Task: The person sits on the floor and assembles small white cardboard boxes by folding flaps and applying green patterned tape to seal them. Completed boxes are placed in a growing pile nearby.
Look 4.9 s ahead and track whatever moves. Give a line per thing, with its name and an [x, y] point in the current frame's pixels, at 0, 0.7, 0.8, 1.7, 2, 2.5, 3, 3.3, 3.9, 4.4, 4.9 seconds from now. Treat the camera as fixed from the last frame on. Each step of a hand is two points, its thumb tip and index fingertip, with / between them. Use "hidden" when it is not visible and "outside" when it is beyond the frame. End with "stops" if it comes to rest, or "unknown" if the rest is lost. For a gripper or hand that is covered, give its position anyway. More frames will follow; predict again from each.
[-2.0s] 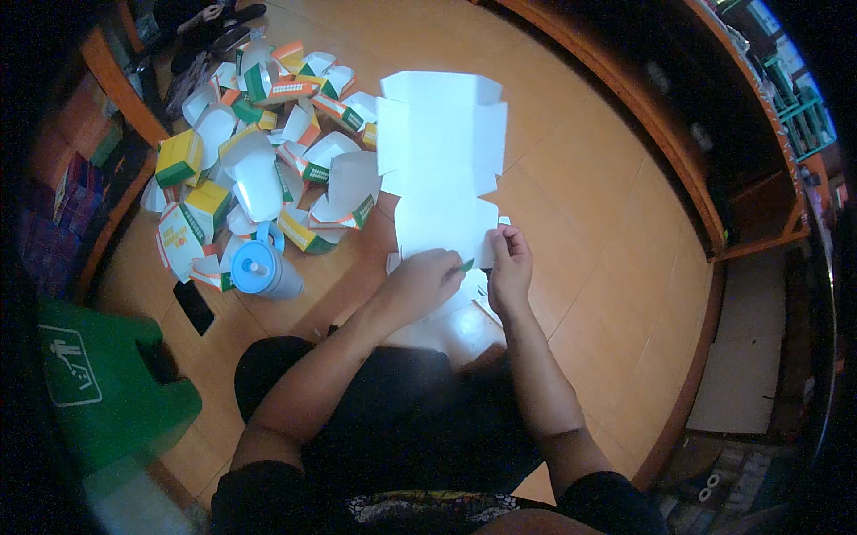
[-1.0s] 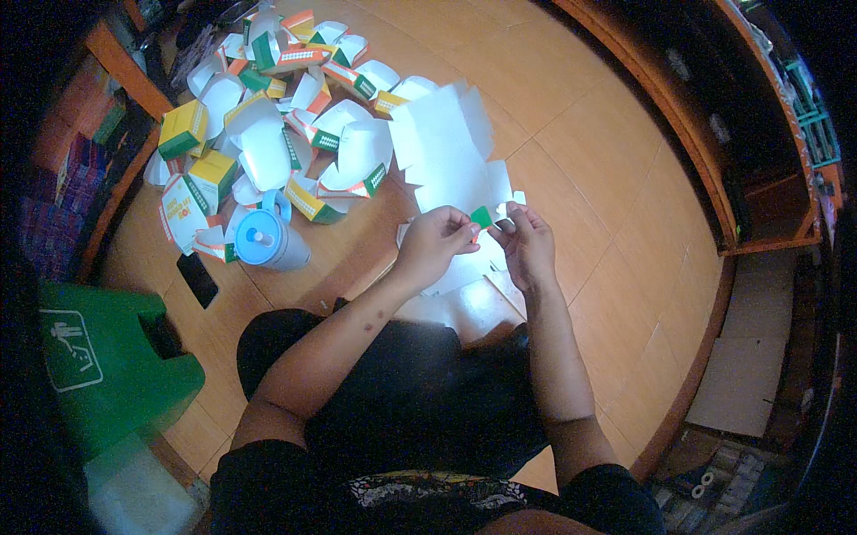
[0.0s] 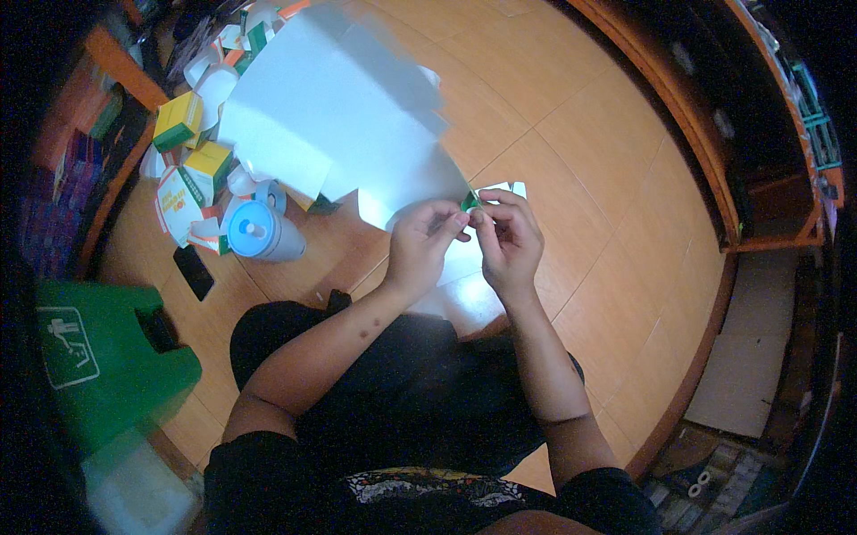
printed cardboard food box: [355, 134] [401, 124] [402, 123] [434, 106] [513, 156] [429, 177] [429, 185] [416, 194] [440, 196] [444, 255] [449, 253]
left hand: [463, 215]/[463, 216] [465, 216]/[466, 215] [465, 217]/[465, 214] [456, 231]/[453, 218] [459, 243]/[461, 225] [452, 220]/[447, 214] [452, 213]/[451, 206] [457, 218]/[450, 201] [462, 233]/[467, 223] [429, 185]/[434, 194] [437, 196]/[436, 196]
right hand: [479, 214]/[480, 209] [481, 218]/[480, 215] [480, 219]/[480, 215] [494, 202]/[507, 185] [541, 193]/[521, 192] [487, 210]/[490, 206] [474, 209]/[473, 205] [468, 213]/[466, 210] [478, 214]/[486, 219] [456, 226]/[464, 216] [482, 208]/[486, 205]

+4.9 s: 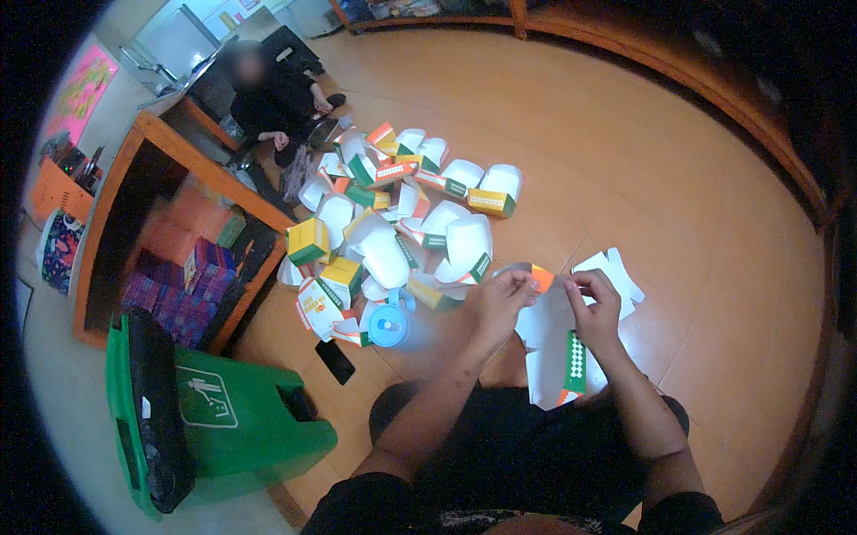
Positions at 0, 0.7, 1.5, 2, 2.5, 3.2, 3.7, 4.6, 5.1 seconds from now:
printed cardboard food box: [549, 328] [538, 333] [547, 332] [542, 346] [536, 332] [562, 243] [546, 244] [491, 280] [479, 274]
left hand: [531, 282]/[532, 282] [541, 289]/[539, 287] [553, 303]/[546, 297] [554, 304]/[547, 295] [540, 300]/[537, 286] [542, 317]/[559, 317] [545, 322]/[547, 310] [543, 294]/[544, 292] [549, 300]/[540, 288]
right hand: [567, 284]/[571, 281] [562, 296]/[564, 293] [564, 296]/[565, 294] [561, 298]/[561, 295] [560, 297]/[558, 291] [637, 251]/[601, 257] [587, 270]/[581, 271] [561, 292]/[561, 282] [554, 299]/[559, 294]

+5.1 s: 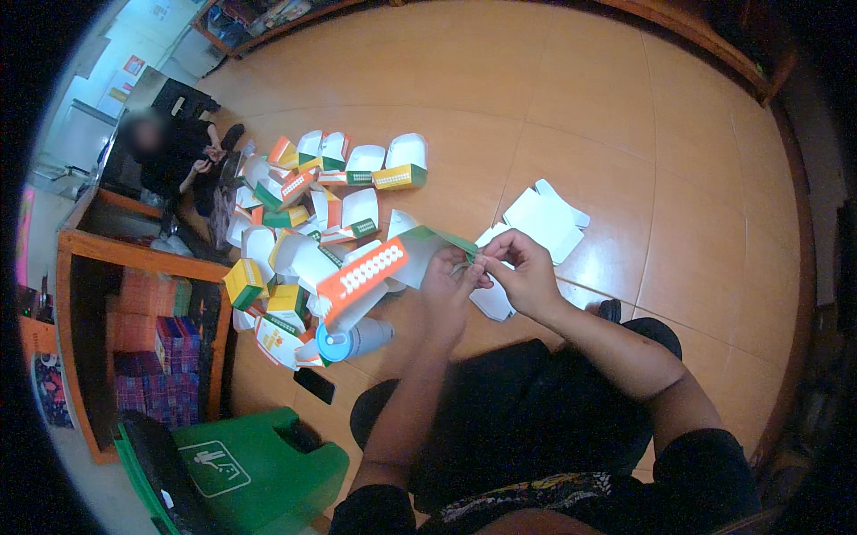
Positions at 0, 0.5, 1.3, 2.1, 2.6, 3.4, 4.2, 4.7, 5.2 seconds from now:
printed cardboard food box: [395, 261] [402, 222] [398, 263] [434, 280] [451, 295] [490, 247] [465, 113] [340, 194] [340, 194]
left hand: [478, 263]/[467, 252] [466, 257]/[472, 253] [430, 246]/[435, 240] [473, 260]/[468, 252] [475, 265]/[471, 257] [506, 256]/[500, 246] [565, 377]/[569, 367] [545, 313]/[546, 287] [477, 276]/[462, 270]
right hand: [483, 259]/[486, 252] [475, 267]/[480, 249] [479, 264]/[471, 252] [488, 248]/[487, 244] [486, 252]/[484, 253] [508, 241]/[506, 239] [516, 225]/[483, 206] [518, 264]/[532, 239] [569, 219]/[598, 201]

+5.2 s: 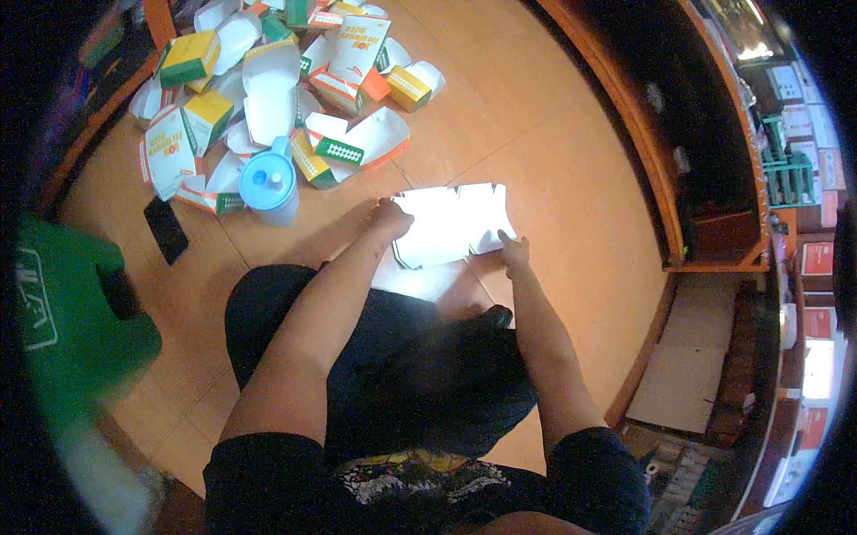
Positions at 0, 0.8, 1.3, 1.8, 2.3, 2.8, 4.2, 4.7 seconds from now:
printed cardboard food box: hidden hidden hidden [453, 238] [472, 182] [486, 209] [470, 200] [464, 198]
stack of flat white box blanks: [451, 225] [470, 191] [472, 198] [480, 196] [511, 207] stops
left hand: [405, 221]/[389, 207] [493, 208]/[483, 211] [493, 214]/[484, 214] [477, 211]/[477, 216] [469, 163]/[476, 172] [487, 202]/[488, 192] [477, 214]/[473, 204] [482, 216]/[477, 212]
right hand: [499, 232]/[524, 237] [480, 232]/[499, 208] [482, 235]/[502, 214] [509, 210]/[507, 211] [486, 227]/[501, 207] [520, 227]/[522, 226] [499, 219]/[502, 213] [501, 218]/[501, 209]

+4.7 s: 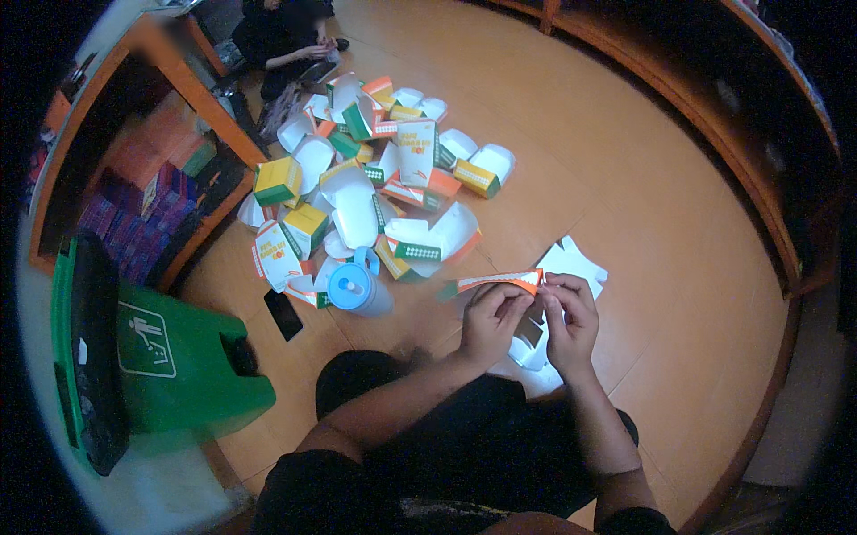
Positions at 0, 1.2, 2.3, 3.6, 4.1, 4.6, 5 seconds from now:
printed cardboard food box: [506, 285] [492, 329] [555, 209] [459, 224] [457, 224] [452, 228] [453, 234]
left hand: [527, 299]/[523, 296] [533, 288]/[534, 282] [529, 315]/[533, 307] [515, 287]/[517, 288] stops
right hand: [544, 298]/[543, 290] [539, 304]/[539, 291] [575, 274]/[570, 270] [539, 289]/[542, 284] [535, 292]/[539, 286] stops

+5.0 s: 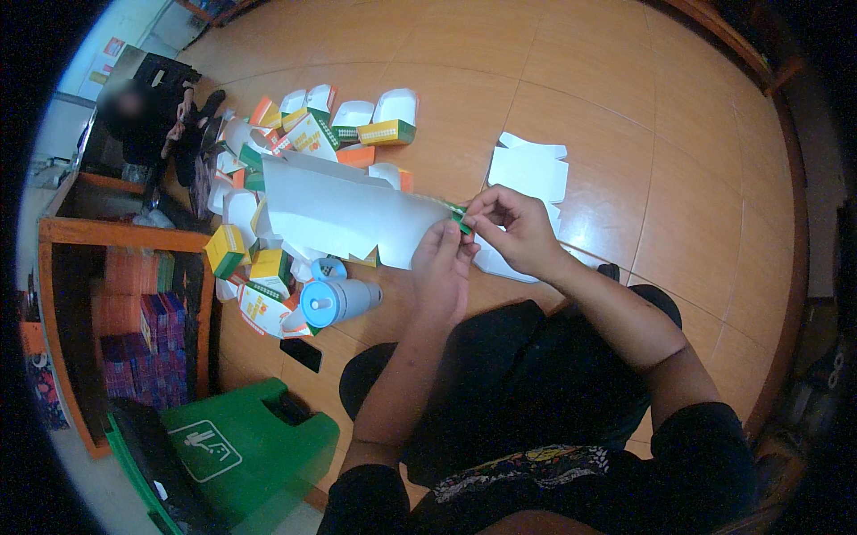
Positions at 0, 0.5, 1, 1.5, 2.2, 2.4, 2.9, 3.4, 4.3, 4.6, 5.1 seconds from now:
printed cardboard food box: [362, 211] [350, 205] [370, 151] [465, 144] [428, 191] [435, 193] [423, 210] [417, 221] [411, 212] [446, 207] [454, 248]
left hand: [449, 225]/[457, 222] [456, 223]/[458, 213] [479, 238]/[471, 228] [474, 251]/[470, 226] [462, 217]/[460, 212] [467, 215]/[466, 210] [470, 217]/[467, 209] [469, 221]/[451, 201] [446, 222]/[446, 212] [481, 241]/[473, 231] [409, 213]/[427, 212]
right hand: [472, 220]/[471, 214] [475, 223]/[473, 219] [479, 207]/[481, 186] [521, 155]/[520, 158] [491, 196]/[487, 191] [479, 207]/[478, 200] [476, 206]/[477, 201] [473, 211]/[472, 206] [459, 240]/[461, 226] [464, 230]/[468, 210] [468, 234]/[471, 223]

